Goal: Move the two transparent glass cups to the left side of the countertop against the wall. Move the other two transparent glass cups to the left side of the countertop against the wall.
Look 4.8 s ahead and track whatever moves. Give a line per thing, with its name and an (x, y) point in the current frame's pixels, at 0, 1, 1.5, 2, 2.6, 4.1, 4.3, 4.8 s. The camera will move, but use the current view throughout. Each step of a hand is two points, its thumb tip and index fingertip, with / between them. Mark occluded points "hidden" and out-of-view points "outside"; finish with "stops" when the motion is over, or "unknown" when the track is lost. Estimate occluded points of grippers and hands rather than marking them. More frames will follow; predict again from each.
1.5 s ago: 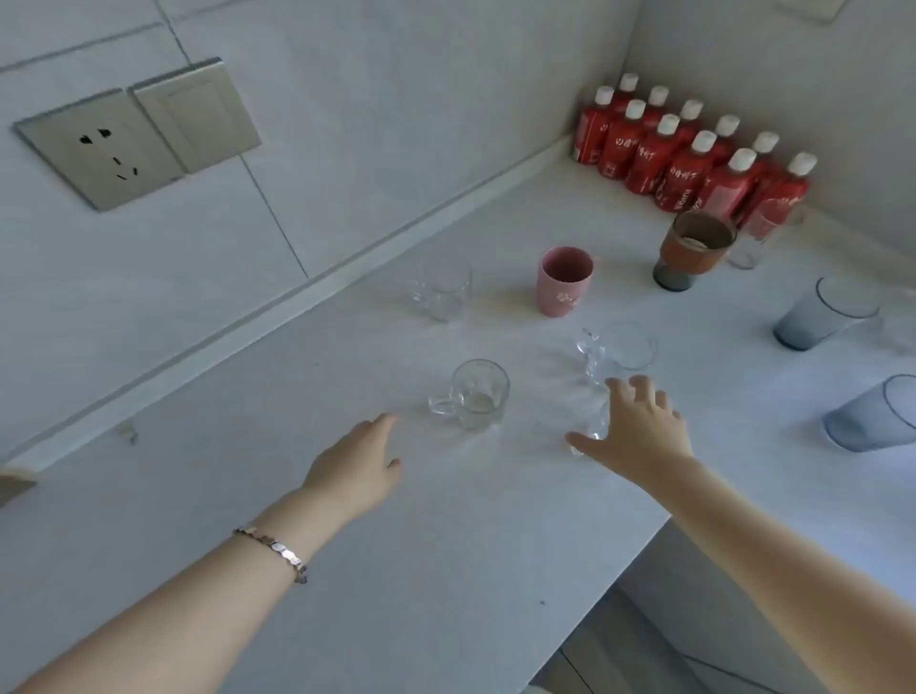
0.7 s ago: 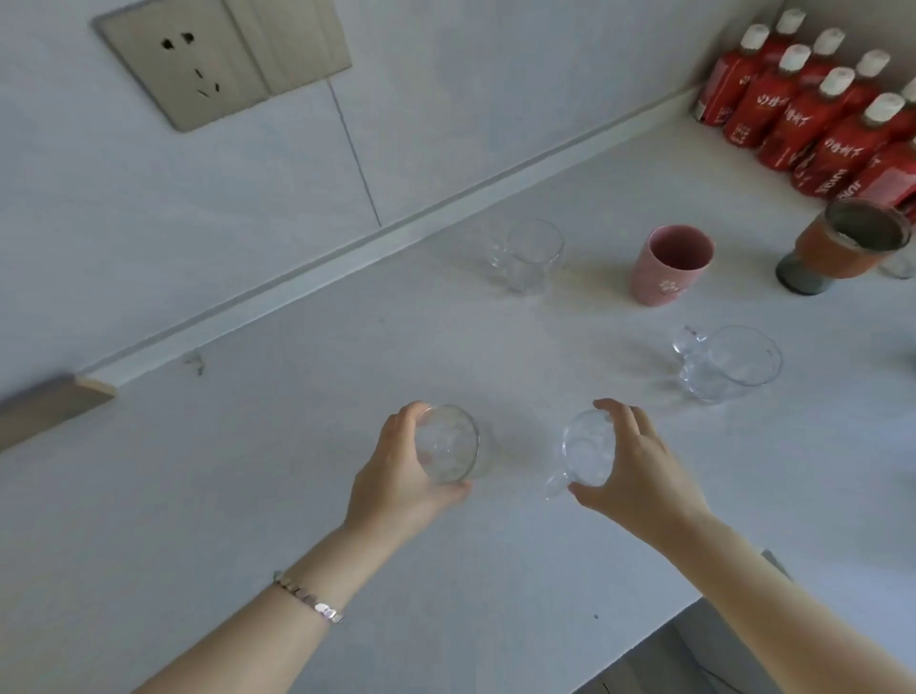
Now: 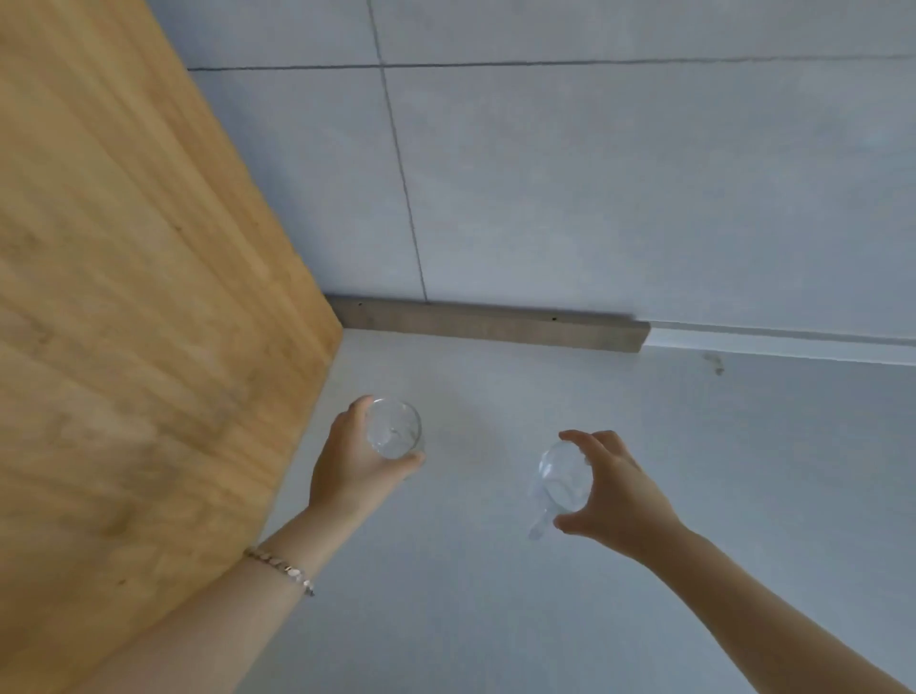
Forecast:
clear glass cup with handle: (392, 429) (355, 331) (340, 323) hidden hidden (341, 331) stops
clear glass cup with handle: (564, 478) (396, 333) (387, 329) stops
clear glass cup with handle: outside outside outside outside outside (691, 437) (534, 411) (459, 352)
clear glass cup with handle: outside outside outside outside outside outside (762, 485) (573, 425)
left hand: (422, 457)/(383, 403) (365, 337)/(342, 309) (354, 377)/(355, 341) (647, 451)/(641, 443) outside (763, 466)/(699, 409) (580, 422)/(525, 390) (484, 350)/(433, 327)
right hand: (550, 521)/(556, 429) (394, 352)/(399, 300) (465, 415)/(464, 400) (778, 533)/(772, 507) outside outside (757, 516)/(747, 419) (566, 454)/(562, 381)

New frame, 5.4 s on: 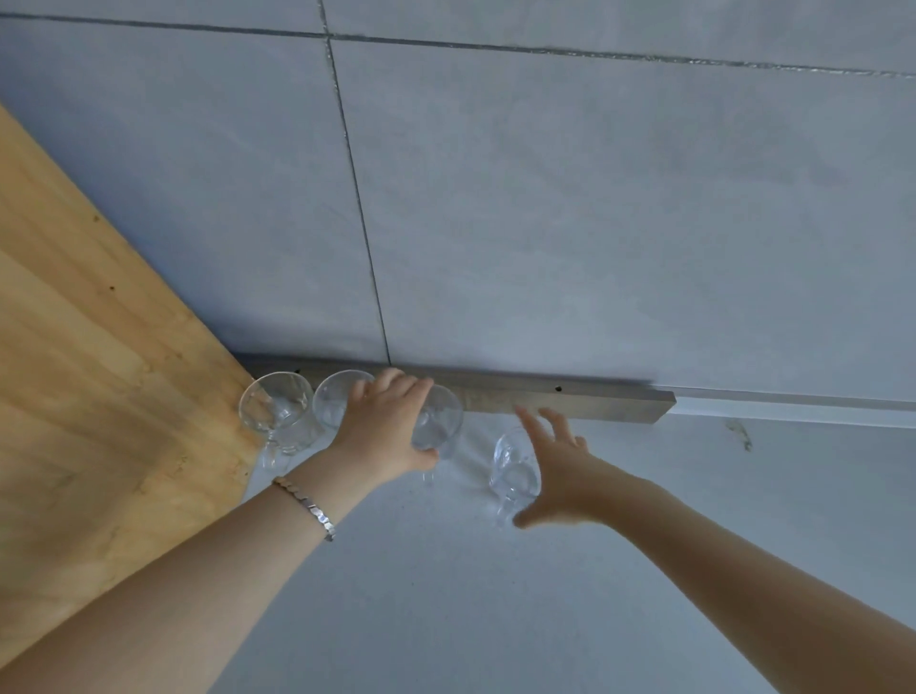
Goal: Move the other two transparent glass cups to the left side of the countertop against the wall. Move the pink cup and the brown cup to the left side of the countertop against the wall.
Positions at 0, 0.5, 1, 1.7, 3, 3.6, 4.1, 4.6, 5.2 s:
clear glass cup with handle: (437, 419) (422, 409) (412, 411) stops
clear glass cup with handle: (517, 467) (471, 413) (478, 416) stops
pink mug: outside outside outside outside outside outside outside (665, 647) (398, 633)
smoky cup with brown sleeve: outside outside outside outside outside outside outside (765, 569) (556, 415)
left hand: (439, 446)/(432, 367) (428, 432)/(422, 356) (542, 535)/(541, 549) outside outside outside outside (652, 685)/(633, 563) (407, 663)/(398, 541)
right hand: (510, 516)/(512, 400) (455, 437)/(488, 374) (669, 599)/(663, 563) outside outside outside outside (780, 634)/(803, 512) (526, 441)/(595, 372)

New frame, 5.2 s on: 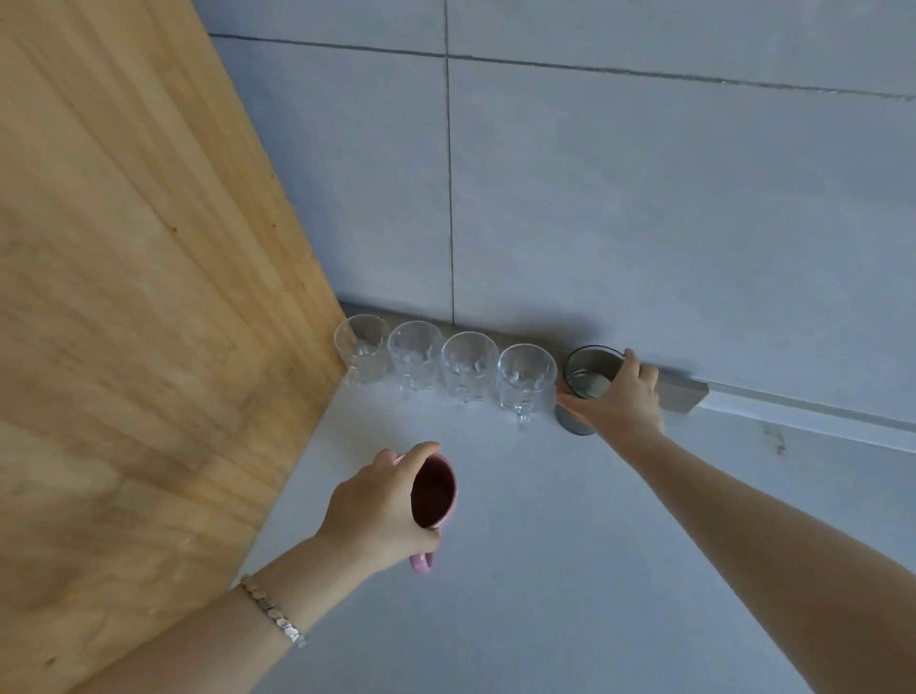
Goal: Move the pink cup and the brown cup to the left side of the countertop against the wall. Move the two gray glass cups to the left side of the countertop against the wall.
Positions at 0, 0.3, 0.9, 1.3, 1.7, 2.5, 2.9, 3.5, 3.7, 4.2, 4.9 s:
pink mug: (432, 495) (369, 457) (327, 420) (317, 413) stops
left hand: (434, 529)/(440, 444) (361, 496)/(376, 424) (313, 449)/(336, 377) (526, 507)/(521, 493) outside unknown
right hand: (557, 396)/(629, 350) (586, 460)/(620, 417) (572, 530)/(568, 509) (715, 649)/(702, 615) outside unknown

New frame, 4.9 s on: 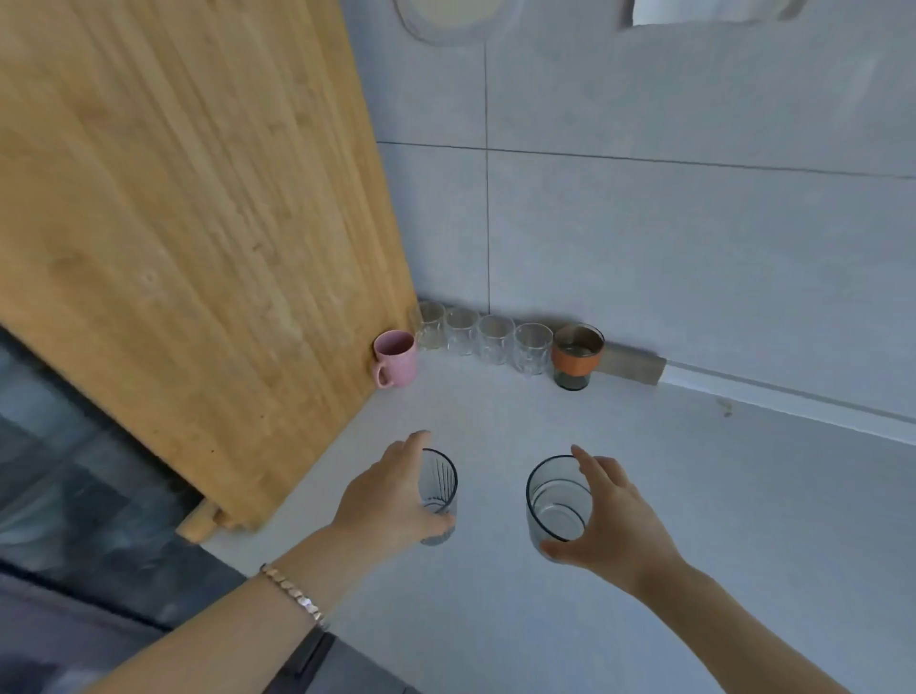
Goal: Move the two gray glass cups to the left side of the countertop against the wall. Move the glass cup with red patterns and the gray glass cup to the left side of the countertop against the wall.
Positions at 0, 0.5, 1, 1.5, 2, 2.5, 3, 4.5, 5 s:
ribbed gray glass: (437, 489) (439, 374) (444, 367) (438, 364) (429, 366) stops
wide gray glass: (560, 504) (497, 421) (479, 376) (467, 371) stops
left hand: (458, 511)/(432, 434) (434, 385)/(430, 347) (438, 371)/(444, 336) (431, 387)/(437, 336) (627, 489)/(624, 486) outside outside unknown
right hand: (536, 542)/(571, 436) (461, 431)/(508, 371) (446, 378)/(498, 342) (458, 405)/(500, 386) (729, 621)/(755, 615) unknown

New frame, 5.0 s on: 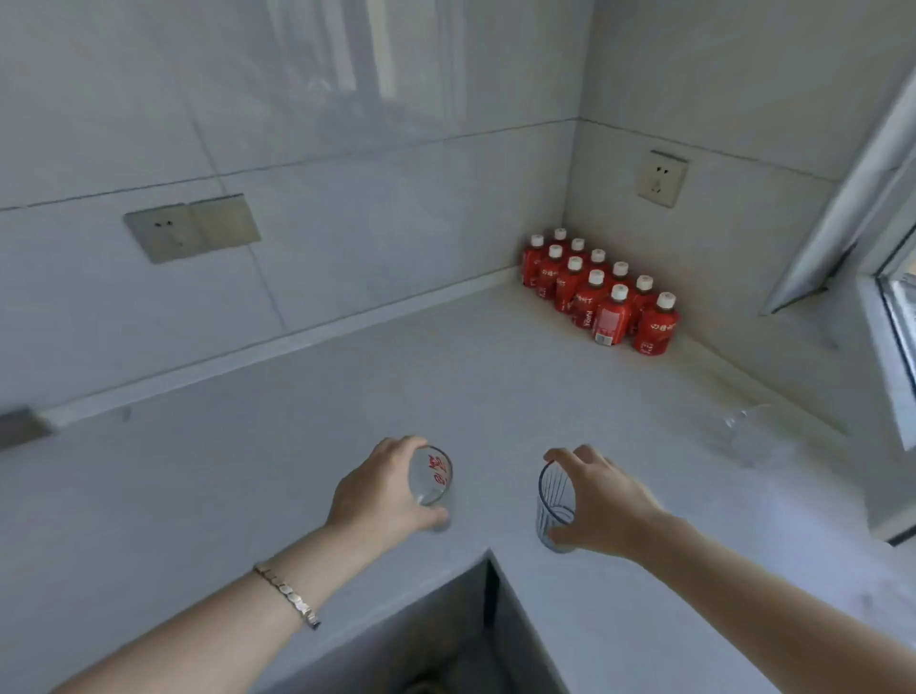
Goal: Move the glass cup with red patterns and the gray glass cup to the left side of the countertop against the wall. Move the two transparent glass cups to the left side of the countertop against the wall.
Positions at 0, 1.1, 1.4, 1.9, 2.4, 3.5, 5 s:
clear glass with red pattern: (431, 482) outside outside outside outside hidden hidden
ribbed gray glass: (558, 505) outside outside outside outside hidden hidden
clear glass cup with handle: (761, 435) (761, 435) (761, 435) (761, 435) (761, 435) (761, 435) (742, 440)
left hand: (454, 512)/(430, 440) outside outside outside outside (226, 639)/(224, 642) (759, 465)/(728, 418)
right hand: (545, 524)/(539, 444) outside outside outside outside outside outside

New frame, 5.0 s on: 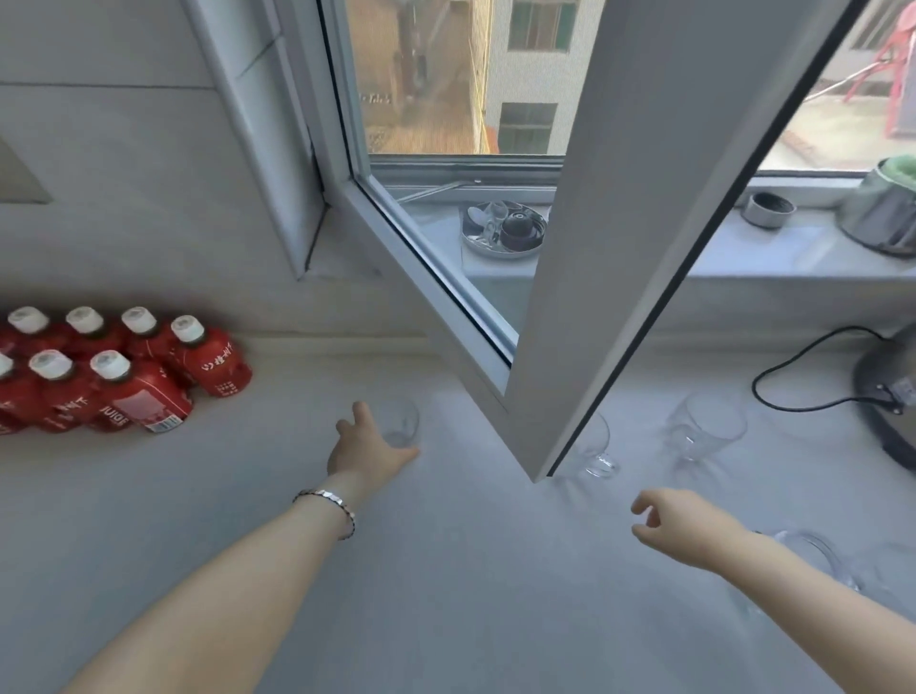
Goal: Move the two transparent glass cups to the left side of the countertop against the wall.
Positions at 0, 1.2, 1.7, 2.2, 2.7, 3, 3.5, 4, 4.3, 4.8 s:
clear glass cup with handle: (394, 425) (444, 605) outside hidden hidden hidden hidden hidden hidden hidden
clear glass cup with handle: (584, 446) (628, 567) outside hidden hidden hidden hidden hidden hidden hidden
left hand: (424, 446)/(366, 415) (461, 608)/(406, 543) outside unknown
right hand: (632, 523)/(630, 508) (615, 604)/(617, 505) outside unknown

